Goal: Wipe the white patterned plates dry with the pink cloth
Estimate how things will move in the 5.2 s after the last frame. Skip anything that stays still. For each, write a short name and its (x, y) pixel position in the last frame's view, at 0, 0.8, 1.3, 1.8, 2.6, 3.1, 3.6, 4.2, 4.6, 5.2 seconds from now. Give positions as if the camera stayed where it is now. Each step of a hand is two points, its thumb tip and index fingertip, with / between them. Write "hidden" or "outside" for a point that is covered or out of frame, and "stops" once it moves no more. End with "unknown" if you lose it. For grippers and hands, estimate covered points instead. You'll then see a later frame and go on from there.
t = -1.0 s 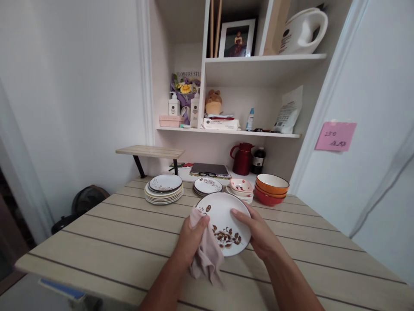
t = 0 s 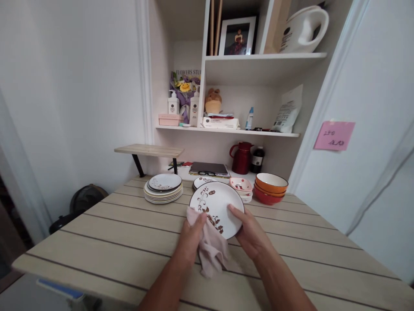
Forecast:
white plate with brown floral pattern: (217, 212) (220, 211) (233, 210) (215, 219) (226, 211) (233, 209) (232, 210) (238, 208) (238, 208) (234, 209)
pink cloth: (210, 244) (214, 248) (194, 224) (212, 224) (199, 260) (195, 246) (190, 243) (212, 262) (195, 247) (186, 244)
left hand: (207, 214)/(205, 206) (210, 215)/(208, 209) (188, 204)/(188, 207) (203, 207)/(196, 201) (185, 219)/(181, 216) (182, 219)/(175, 212) (189, 243)/(197, 233) (207, 274)/(218, 275) (188, 252)/(184, 240) (184, 275)/(195, 264)
right hand: (230, 205)/(227, 197) (232, 203)/(226, 200) (243, 207)/(239, 205) (224, 210)/(217, 210) (238, 208)/(232, 207) (244, 208)/(240, 207) (244, 208)/(241, 207) (251, 207)/(247, 206) (250, 207)/(246, 206) (245, 207)/(242, 206)

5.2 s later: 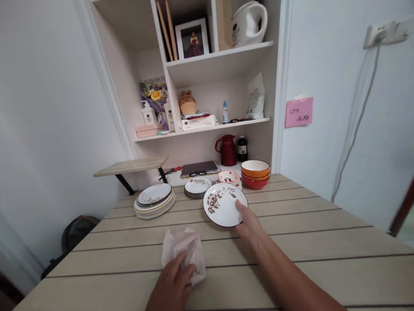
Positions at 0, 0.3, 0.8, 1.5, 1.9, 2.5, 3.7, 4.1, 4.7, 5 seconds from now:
white plate with brown floral pattern: (226, 205) (224, 206) (219, 210) (219, 209) (211, 217) (209, 215) (215, 206) (216, 206) (218, 206) (208, 217)
pink cloth: (184, 253) (197, 262) (196, 261) (191, 257) (197, 215) (206, 206) (217, 204) (213, 207) (219, 213) (209, 205)
left hand: (186, 286)/(196, 271) (186, 256)/(197, 252) (183, 244)/(191, 223) (191, 263)/(197, 255) (193, 224)/(197, 214) (212, 212)/(217, 205) (215, 218)/(221, 208) (214, 219)/(223, 211) (219, 222)/(228, 215) (210, 214)/(217, 205)
right hand: (235, 200)/(232, 200) (233, 201)/(231, 200) (228, 203)/(224, 203) (228, 204)/(225, 203) (221, 207)/(214, 208) (220, 202)/(211, 204) (229, 196)/(218, 198) unknown

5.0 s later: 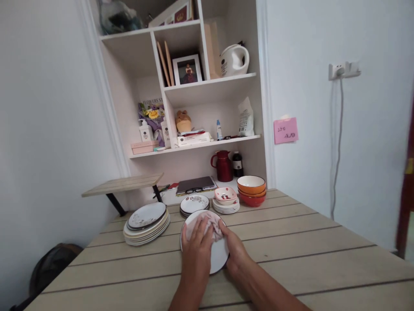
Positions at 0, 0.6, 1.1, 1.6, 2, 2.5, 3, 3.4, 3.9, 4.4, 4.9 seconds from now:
white plate with brown floral pattern: (204, 242) (206, 241) (208, 239) (206, 244) (211, 234) (207, 239) (213, 231) (207, 239) (213, 234) (204, 248) (206, 239)
pink cloth: (205, 228) (210, 233) (210, 230) (199, 225) (219, 238) (211, 230) (218, 228) (213, 236) (204, 234) (189, 227) (213, 239)
left hand: (207, 238)/(215, 227) (212, 246)/(222, 232) (209, 243)/(215, 230) (203, 237)/(207, 223) (220, 254)/(229, 238) (208, 246)/(217, 229) (212, 252)/(223, 235) (212, 256)/(224, 240) (211, 249)/(211, 237) (198, 237)/(195, 228) (223, 255)/(223, 243)
right hand: (217, 220)/(207, 226) (218, 221)/(210, 227) (219, 221)/(211, 227) (217, 222)/(209, 226) (223, 218)/(215, 224) (218, 220)/(209, 226) (225, 215)/(212, 220) (219, 218)/(207, 225) (225, 216)/(215, 222) (214, 223)/(205, 229) (219, 220)/(208, 227)

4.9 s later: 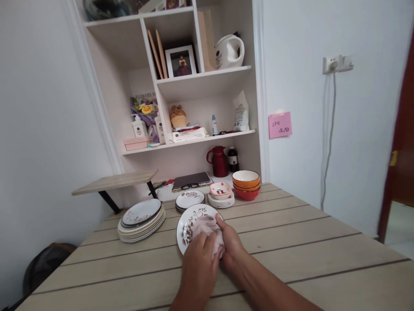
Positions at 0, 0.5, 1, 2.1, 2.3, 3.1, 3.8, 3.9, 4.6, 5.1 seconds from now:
white plate with brown floral pattern: (201, 233) (197, 244) (201, 234) (199, 239) (199, 241) (201, 241) (200, 245) (200, 246) (201, 242) (201, 242)
pink cloth: (208, 233) (185, 228) (209, 238) (204, 237) (189, 231) (202, 233) (204, 236) (201, 233) (208, 239) (191, 239)
left hand: (217, 249)/(217, 237) (191, 232)/(188, 224) (217, 250)/(218, 238) (209, 246)/(211, 231) (195, 237)/(193, 225) (204, 245)/(205, 228) (207, 247)/(207, 228) (202, 244)/(202, 227) (213, 253)/(213, 232) (196, 246)/(191, 234)
right hand: (214, 215)/(202, 222) (209, 221)/(200, 225) (213, 217)/(204, 224) (210, 220)/(201, 226) stops

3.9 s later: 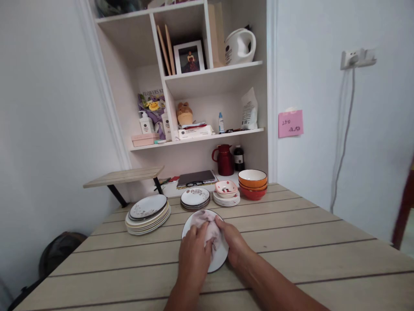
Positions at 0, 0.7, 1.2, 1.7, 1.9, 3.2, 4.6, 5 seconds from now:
pink cloth: (206, 229) (214, 235) (196, 234) (214, 239) (213, 239) (200, 237) (215, 242) (213, 241)
left hand: (208, 239)/(207, 223) (218, 249)/(218, 229) (202, 241)/(197, 230) (216, 249)/(216, 229) (211, 250)/(212, 227) (201, 248)/(199, 232) (217, 255)/(214, 236) (212, 250)/(211, 229)

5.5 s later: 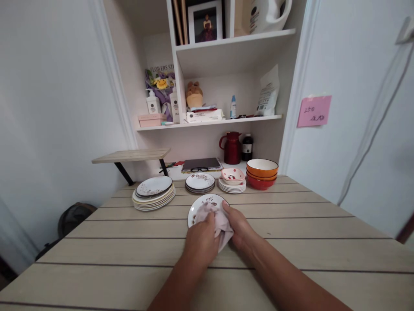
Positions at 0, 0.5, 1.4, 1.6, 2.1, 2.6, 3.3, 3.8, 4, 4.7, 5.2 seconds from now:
pink cloth: (217, 224) (209, 215) (215, 219) (210, 214) (221, 219) (216, 222) (216, 223) (208, 221) (209, 226) (216, 225) (213, 230)
left hand: (216, 234)/(215, 216) (201, 229)/(208, 206) (203, 230)/(215, 208) (199, 227)/(209, 206) (232, 238)/(228, 212) (216, 227)/(224, 218) (215, 226)/(220, 217) (209, 221)/(210, 212) (208, 220)/(207, 215) (215, 224)/(216, 214) (210, 221)/(208, 218)
right hand: (221, 202)/(214, 208) (218, 202)/(210, 206) (218, 201)/(209, 205) (219, 201)/(210, 205) (221, 200)/(211, 206) (216, 203)/(208, 208) (219, 201)/(212, 207) (215, 206)/(210, 208) stops

